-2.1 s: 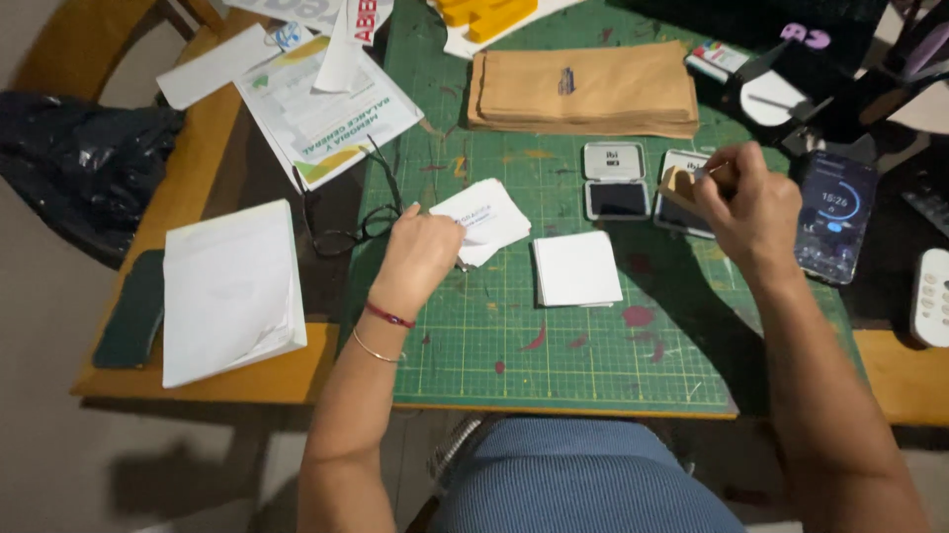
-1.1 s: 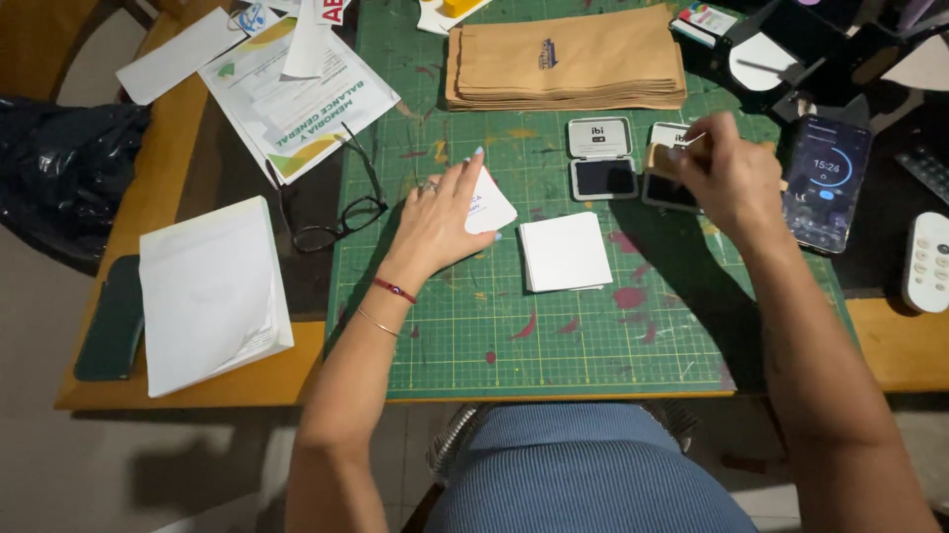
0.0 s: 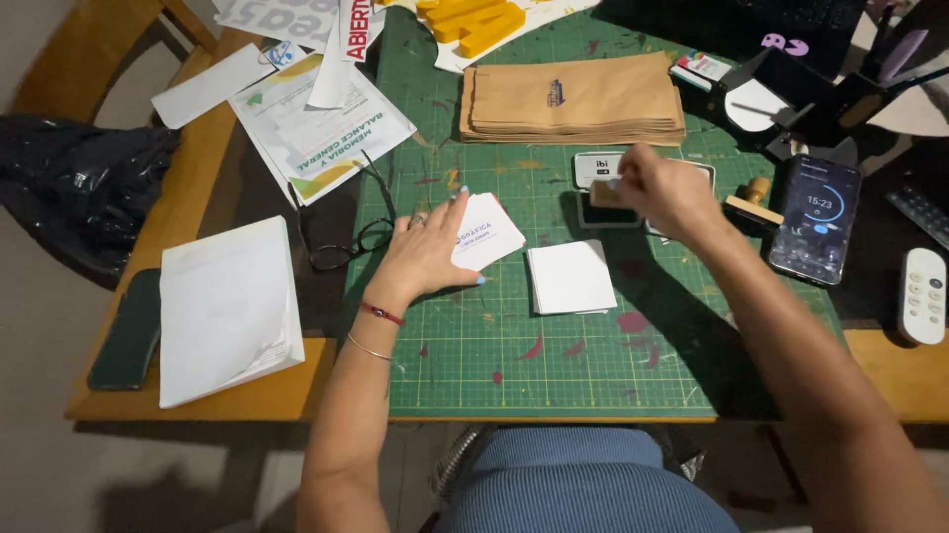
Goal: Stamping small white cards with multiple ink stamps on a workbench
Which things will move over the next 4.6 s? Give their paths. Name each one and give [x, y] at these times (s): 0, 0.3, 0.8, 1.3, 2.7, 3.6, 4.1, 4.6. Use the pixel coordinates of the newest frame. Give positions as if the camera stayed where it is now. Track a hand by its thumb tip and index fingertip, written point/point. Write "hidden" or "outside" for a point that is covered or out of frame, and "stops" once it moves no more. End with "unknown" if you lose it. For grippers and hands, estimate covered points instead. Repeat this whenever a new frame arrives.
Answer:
wooden rubber stamp: [611, 192] [603, 199] [603, 201] [599, 246] [585, 259] [593, 257] [571, 278] [578, 262]
left hand: [480, 281]/[463, 190] [480, 279]/[463, 191] [478, 280]/[467, 194] [542, 292]/[532, 203] [555, 326]/[561, 226] [547, 326]/[546, 218] [544, 324]/[551, 222] [545, 328]/[550, 233]
right hand: [621, 189]/[629, 171] [605, 193]/[620, 179] [611, 194]/[621, 176] [602, 249]/[617, 224] [591, 258]/[599, 239] [601, 256]/[607, 235] [566, 278]/[580, 262] [581, 257]/[590, 239]

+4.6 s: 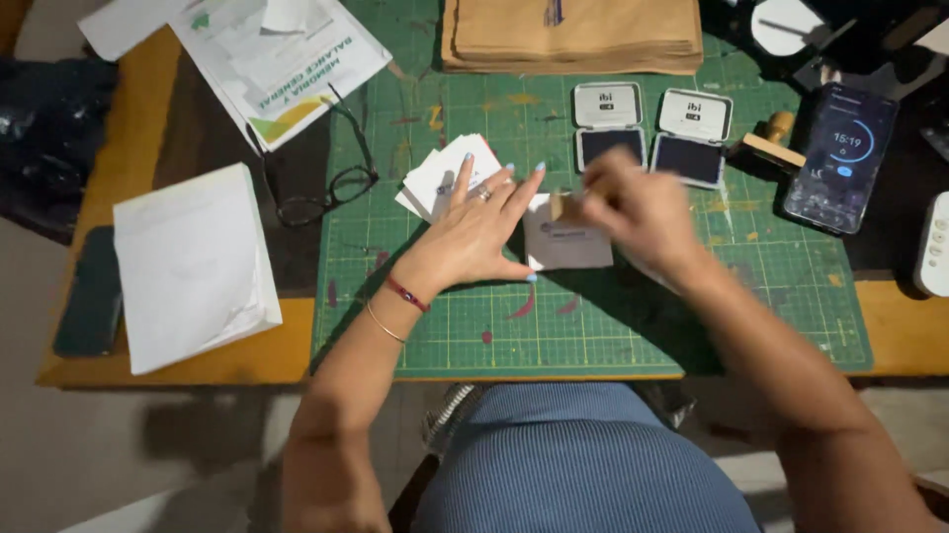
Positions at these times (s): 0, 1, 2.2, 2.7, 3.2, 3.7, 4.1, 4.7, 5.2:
wooden rubber stamp: [572, 207] [629, 160] [637, 152] [638, 153] [636, 155] [636, 153] [679, 133] [693, 129] [684, 146]
small white card: [569, 232] [572, 236] [460, 184] [459, 185] [450, 183] stops
left hand: [534, 280]/[541, 174] [548, 276]/[563, 227] [440, 200]/[438, 215] [463, 219]/[443, 206] [492, 220]/[463, 133] [492, 213]/[463, 125] [494, 207]/[467, 123] [497, 206]/[470, 120] [518, 219]/[510, 134]
right hand: [575, 202]/[587, 181] [641, 153]/[655, 136] [648, 146]/[664, 128] [648, 147]/[664, 130] [650, 146]/[666, 131] [647, 144]/[662, 128] [697, 120]/[707, 111] [705, 122]/[728, 101] [688, 140]/[713, 125]

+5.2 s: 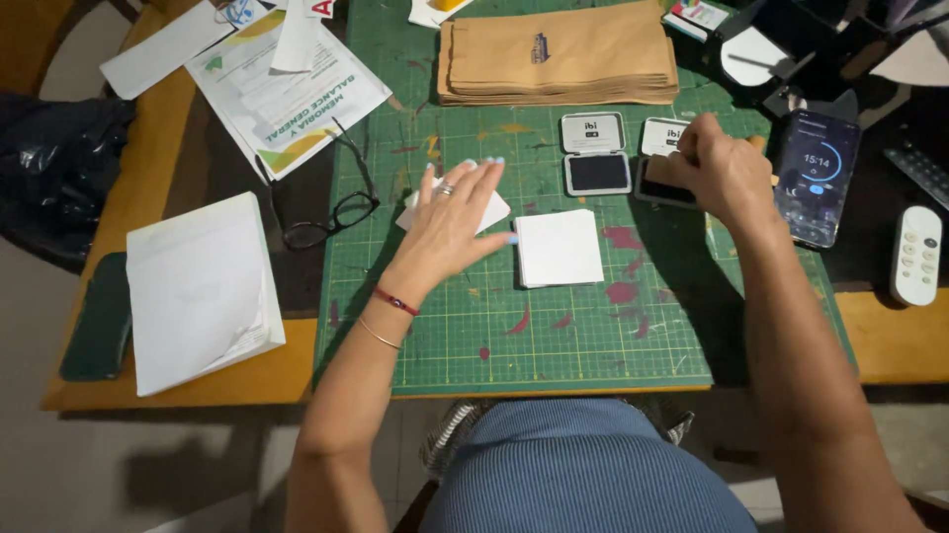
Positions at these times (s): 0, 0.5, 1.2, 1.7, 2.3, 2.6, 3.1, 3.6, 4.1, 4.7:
wooden rubber stamp: [667, 169] [617, 190] [572, 226] [578, 213] [565, 225] [552, 242] [552, 240] [551, 242] [606, 186] [609, 180]
left hand: [512, 241]/[501, 162] [544, 292]/[540, 196] [544, 296]/[542, 195] [543, 292]/[544, 196] [544, 294]/[537, 192] [545, 295]/[537, 190] [543, 292]/[538, 190] [545, 294]/[540, 194] [547, 294]/[555, 228] [544, 270]/[554, 243]
right hand: [670, 163]/[692, 148] [626, 193]/[639, 167] [577, 227]/[590, 205] [583, 218]/[596, 191] [576, 227]/[583, 203] [562, 245]/[565, 220] [556, 241]/[564, 221] [556, 242]/[560, 221] [614, 186]/[621, 165] [620, 179]/[631, 160]

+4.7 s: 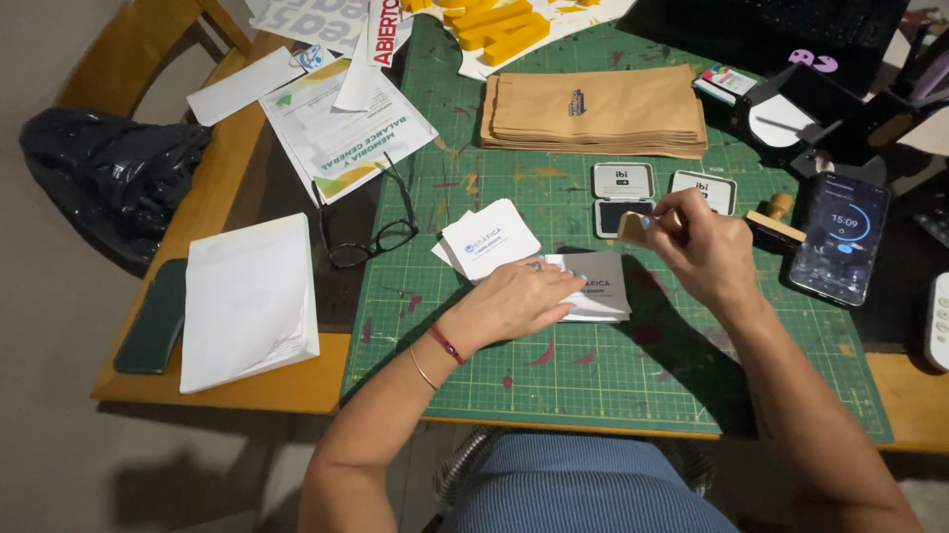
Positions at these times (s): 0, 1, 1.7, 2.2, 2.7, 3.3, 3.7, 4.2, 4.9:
wooden rubber stamp: [639, 228] [718, 189] [706, 210] [692, 221] [689, 220] [692, 220] [643, 239] [578, 278] [580, 281]
small white card: [589, 284] [496, 236] [486, 235] stops
left hand: [571, 308]/[582, 284] [509, 273]/[478, 263] [570, 298]/[569, 252] [570, 301]/[571, 257] [567, 299]/[566, 249] [567, 297]/[565, 246] [537, 260]/[550, 227] [534, 263]/[549, 233] [569, 285]/[566, 244]
right hand: [650, 228]/[662, 211] [731, 184]/[751, 170] [721, 205]/[733, 194] [706, 208]/[720, 200] [700, 213]/[719, 203] [697, 212]/[720, 205] [652, 233]/[668, 219] [583, 281]/[592, 263] [580, 281]/[588, 263]

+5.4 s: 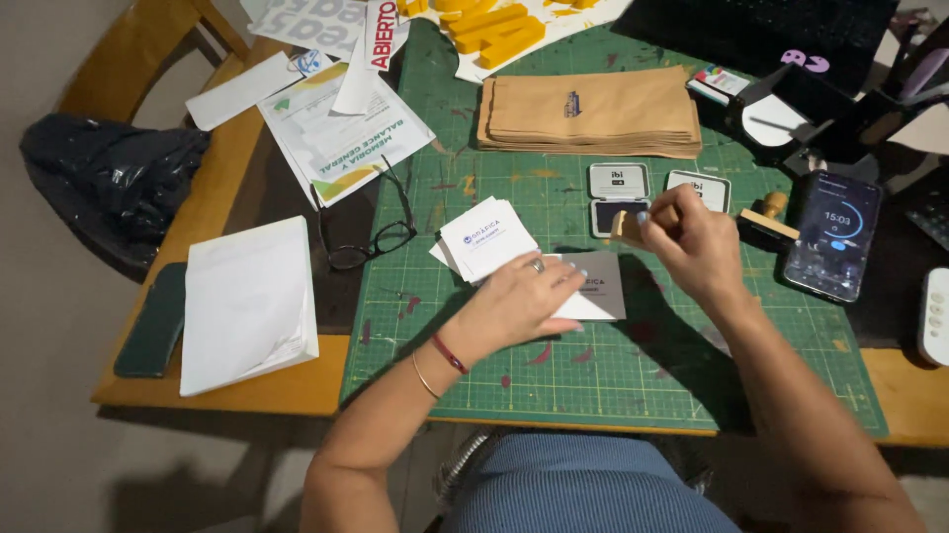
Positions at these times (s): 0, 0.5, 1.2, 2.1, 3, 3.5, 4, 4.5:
wooden rubber stamp: [632, 225] [637, 222] [667, 207] [732, 187] [643, 203] [679, 192] [686, 198] [691, 196]
small white card: [586, 286] [585, 285] [520, 203] [487, 234] stops
left hand: [581, 329]/[584, 277] [573, 327]/[580, 290] [501, 237]/[510, 209] [522, 261]/[504, 227] [532, 274]/[519, 239] stops
right hand: [642, 225]/[653, 208] [648, 220]/[661, 206] [673, 200]/[687, 188] [751, 173]/[763, 171] [666, 190]/[668, 185] [702, 183]/[707, 182] [705, 185]/[714, 186] [711, 183]/[722, 181]

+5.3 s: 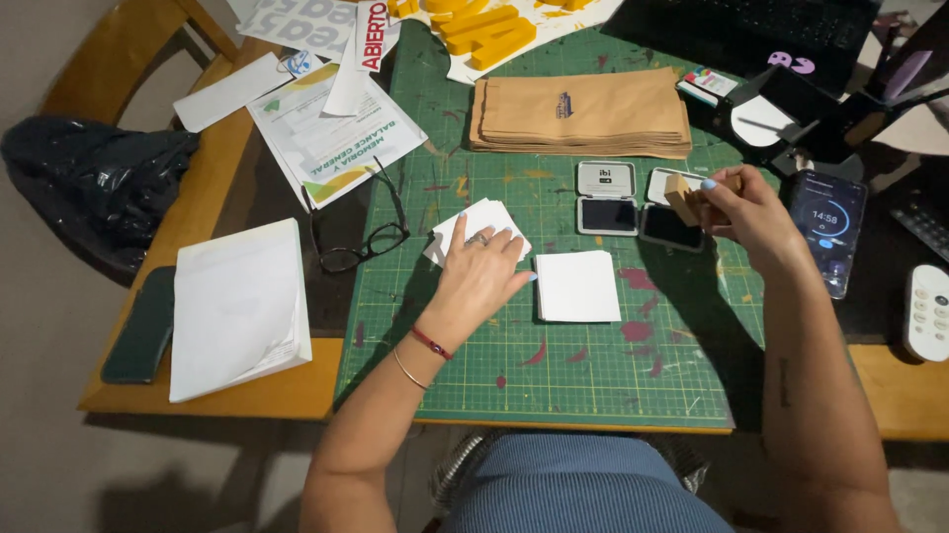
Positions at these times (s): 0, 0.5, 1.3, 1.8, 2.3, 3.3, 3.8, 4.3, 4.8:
wooden rubber stamp: [687, 198] [684, 192] [664, 214] [672, 218] [672, 215] [575, 279] [571, 281] [574, 275] [646, 217]
left hand: [531, 276]/[515, 246] [534, 277]/[515, 246] [548, 291]/[543, 256] [561, 305]/[557, 272] [557, 297]/[553, 270] [537, 263]/[537, 240] [539, 269]/[540, 246] [544, 273]/[548, 248] [561, 330]/[570, 275]
right hand: [708, 184]/[713, 182] [700, 177]/[712, 180] [665, 203]/[682, 194] [685, 208]/[694, 203] [688, 203]/[690, 198] [581, 282]/[585, 261] [569, 284]/[586, 269] [583, 271]/[590, 252] [664, 206]/[668, 203]

